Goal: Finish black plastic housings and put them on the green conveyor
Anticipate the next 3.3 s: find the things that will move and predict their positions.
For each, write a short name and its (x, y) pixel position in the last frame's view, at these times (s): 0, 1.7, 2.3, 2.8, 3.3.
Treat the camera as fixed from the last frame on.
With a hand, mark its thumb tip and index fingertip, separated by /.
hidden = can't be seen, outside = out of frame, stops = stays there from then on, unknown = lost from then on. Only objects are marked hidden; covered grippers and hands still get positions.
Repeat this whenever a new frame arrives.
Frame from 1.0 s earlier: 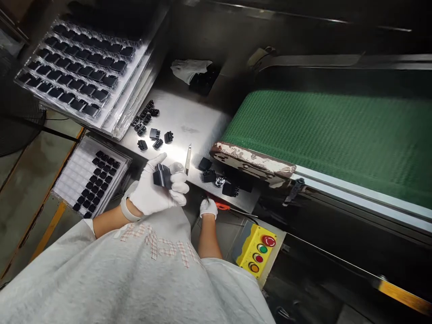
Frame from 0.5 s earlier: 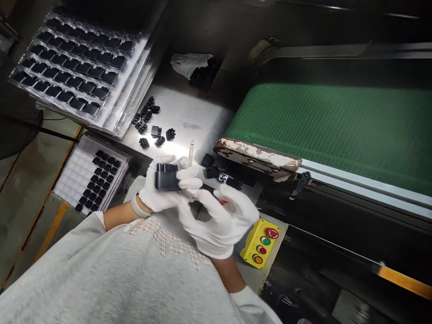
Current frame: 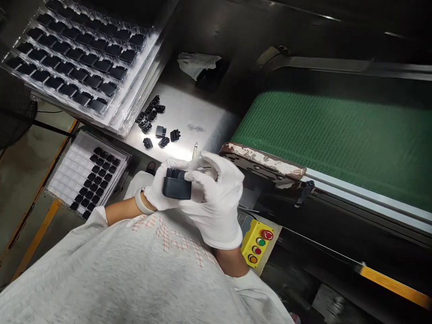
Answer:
black plastic housing: (177, 184) (173, 169) (171, 165) (168, 165) (167, 163)
left hand: (190, 161)/(195, 162) (166, 150)/(182, 150) (175, 150)/(179, 152) unknown
right hand: (181, 184)/(190, 175) (175, 167)/(183, 162) (177, 166)/(179, 158) (172, 167)/(177, 159) (175, 168)/(178, 160)

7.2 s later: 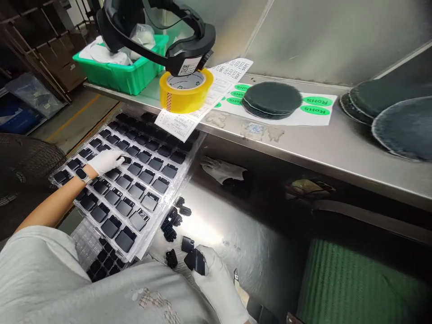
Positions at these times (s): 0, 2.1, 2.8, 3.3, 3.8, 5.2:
black plastic housing: (196, 262) outside hidden hidden hidden outside
black plastic housing: (126, 161) outside outside outside outside outside
left hand: (122, 159)/(124, 158) outside outside outside outside outside/(201, 303)
right hand: (199, 265)/(191, 257) outside unknown

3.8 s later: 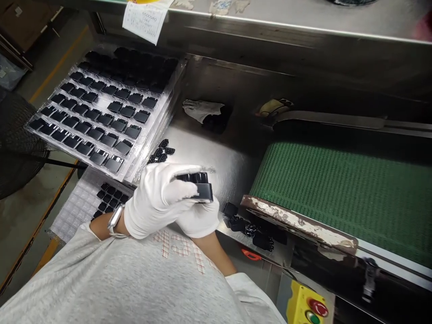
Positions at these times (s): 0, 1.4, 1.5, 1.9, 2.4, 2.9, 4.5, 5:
black plastic housing: hidden (205, 188) (206, 188) (209, 189) (217, 183) (229, 182) hidden (234, 192)
black plastic housing: (197, 187) (167, 183) (167, 183) (169, 182) (100, 100) stops
black plastic housing: (143, 88) (143, 88) (143, 88) (143, 88) (143, 88) (143, 88) (195, 154) (198, 167)
left hand: (205, 195)/(198, 189) (174, 197)/(179, 160) (174, 197)/(180, 163) (174, 196)/(185, 175) (100, 110)/(109, 100) (96, 111)/(104, 105) (187, 157)/(196, 135) (201, 163)/(223, 115)
right hand: (196, 181)/(176, 188) (198, 199)/(195, 176) (201, 199)/(197, 176) (204, 201)/(199, 175) (213, 187)/(210, 174) (225, 184)/(223, 174) unknown

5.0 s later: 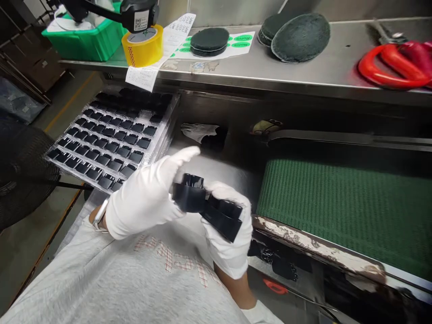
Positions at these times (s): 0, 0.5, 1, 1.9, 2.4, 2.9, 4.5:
black plastic housing: (223, 217) (211, 216) (239, 223) (241, 284) (250, 270) hidden hidden
black plastic housing: (190, 194) (186, 211) (187, 207) (187, 208) (194, 221) (188, 209) (176, 182)
left hand: (191, 191)/(203, 154) (186, 210)/(201, 162) (187, 213)/(187, 169) (196, 223)/(210, 208) (201, 237)/(208, 208) (193, 222)/(195, 195) (183, 187)/(197, 188)
right hand: (195, 208)/(211, 195) (194, 224)/(194, 199) (229, 229)/(236, 200) (218, 268)/(238, 252) (223, 254)/(247, 241) unknown

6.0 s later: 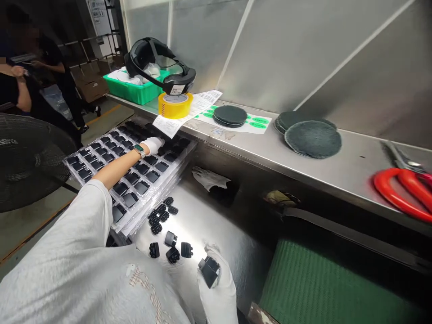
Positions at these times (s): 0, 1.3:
black plastic housing: (209, 270) (185, 267)
left hand: (162, 153)/(163, 148) (154, 247)/(143, 256)
right hand: (200, 264)/(206, 250) (186, 272)/(185, 268)

